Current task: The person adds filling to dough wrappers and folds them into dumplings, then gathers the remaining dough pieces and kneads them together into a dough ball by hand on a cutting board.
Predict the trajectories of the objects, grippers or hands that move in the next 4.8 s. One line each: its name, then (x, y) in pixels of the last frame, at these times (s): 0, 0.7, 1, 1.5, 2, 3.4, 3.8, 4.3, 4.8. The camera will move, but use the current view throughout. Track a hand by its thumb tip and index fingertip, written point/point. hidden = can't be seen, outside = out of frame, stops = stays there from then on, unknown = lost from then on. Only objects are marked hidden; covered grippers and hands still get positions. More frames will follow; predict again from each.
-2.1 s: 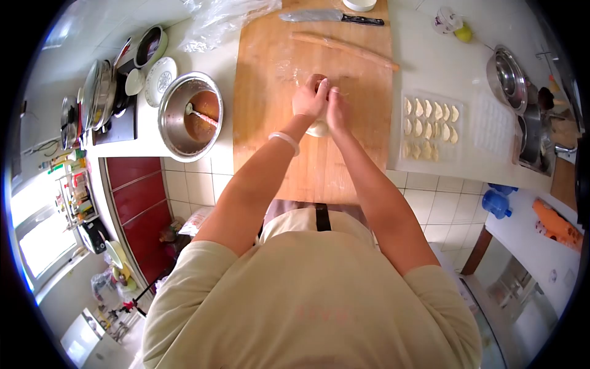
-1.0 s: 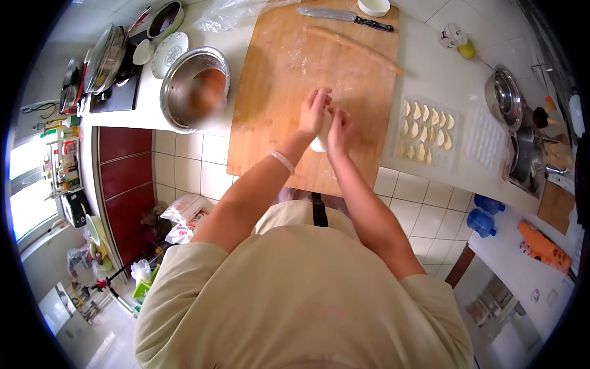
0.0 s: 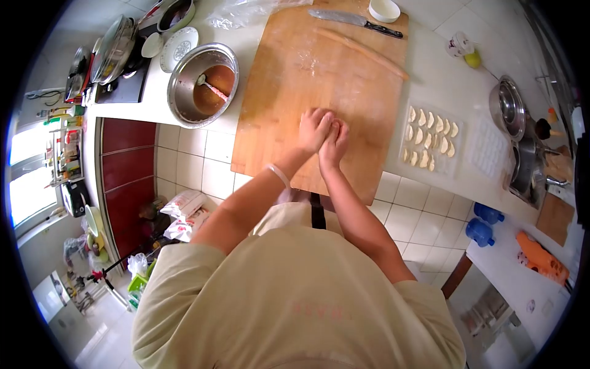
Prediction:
left hand: (330, 116)/(331, 113) (327, 104)/(332, 105) (326, 126)/(329, 117) (325, 108)/(331, 110) (333, 107)/(333, 110) (315, 93)/(319, 98) (315, 114)/(317, 112) (310, 116)/(315, 114) (317, 104)/(322, 108)
right hand: (336, 123)/(332, 122) (338, 117)/(334, 116) (335, 136)/(336, 130) (336, 118)/(331, 116) (339, 117)/(339, 115) (333, 112)/(326, 112) (323, 126)/(327, 118) (323, 129)/(321, 125) (329, 118)/(323, 118)

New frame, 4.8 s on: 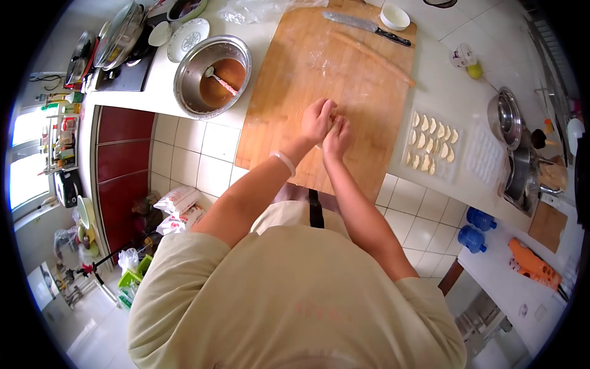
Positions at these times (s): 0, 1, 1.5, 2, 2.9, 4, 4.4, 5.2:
pale dough ball: (324, 136) (333, 122) (332, 131) (331, 139) hidden (330, 133) (332, 132) (336, 131)
left hand: (329, 103)/(333, 107) (332, 106)/(330, 105) (332, 115)/(330, 111) (330, 119)/(331, 118) (331, 105)/(330, 106) (327, 113)/(328, 112) (331, 105)/(335, 110) (331, 110)/(333, 111)
right hand: (340, 117)/(333, 117) (340, 116)/(341, 114) (337, 125)/(337, 120) (333, 132)/(333, 127) (338, 118)/(337, 117) (334, 126)/(334, 122) (340, 121)/(336, 121) (341, 126)/(338, 121)

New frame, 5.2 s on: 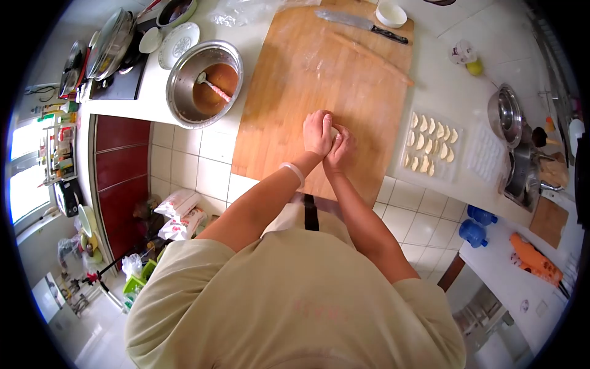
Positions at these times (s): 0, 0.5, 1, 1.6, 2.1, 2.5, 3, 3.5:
pale dough ball: (333, 137) (331, 143) hidden hidden (333, 136) (337, 139) (341, 143) (344, 152)
left hand: (327, 115)/(329, 116) (325, 121)/(330, 124) (330, 111)/(336, 117) (327, 108)/(338, 114) (331, 91)/(346, 103) (337, 112)/(338, 113) (339, 120)/(337, 120) (343, 132)/(344, 129)
right hand: (337, 132)/(334, 126) (340, 134)/(335, 129) (342, 130)/(334, 129) (344, 128)/(336, 129) (355, 124)/(344, 124) (347, 129)/(346, 126) (350, 136)/(344, 133) (351, 146)/(347, 140)

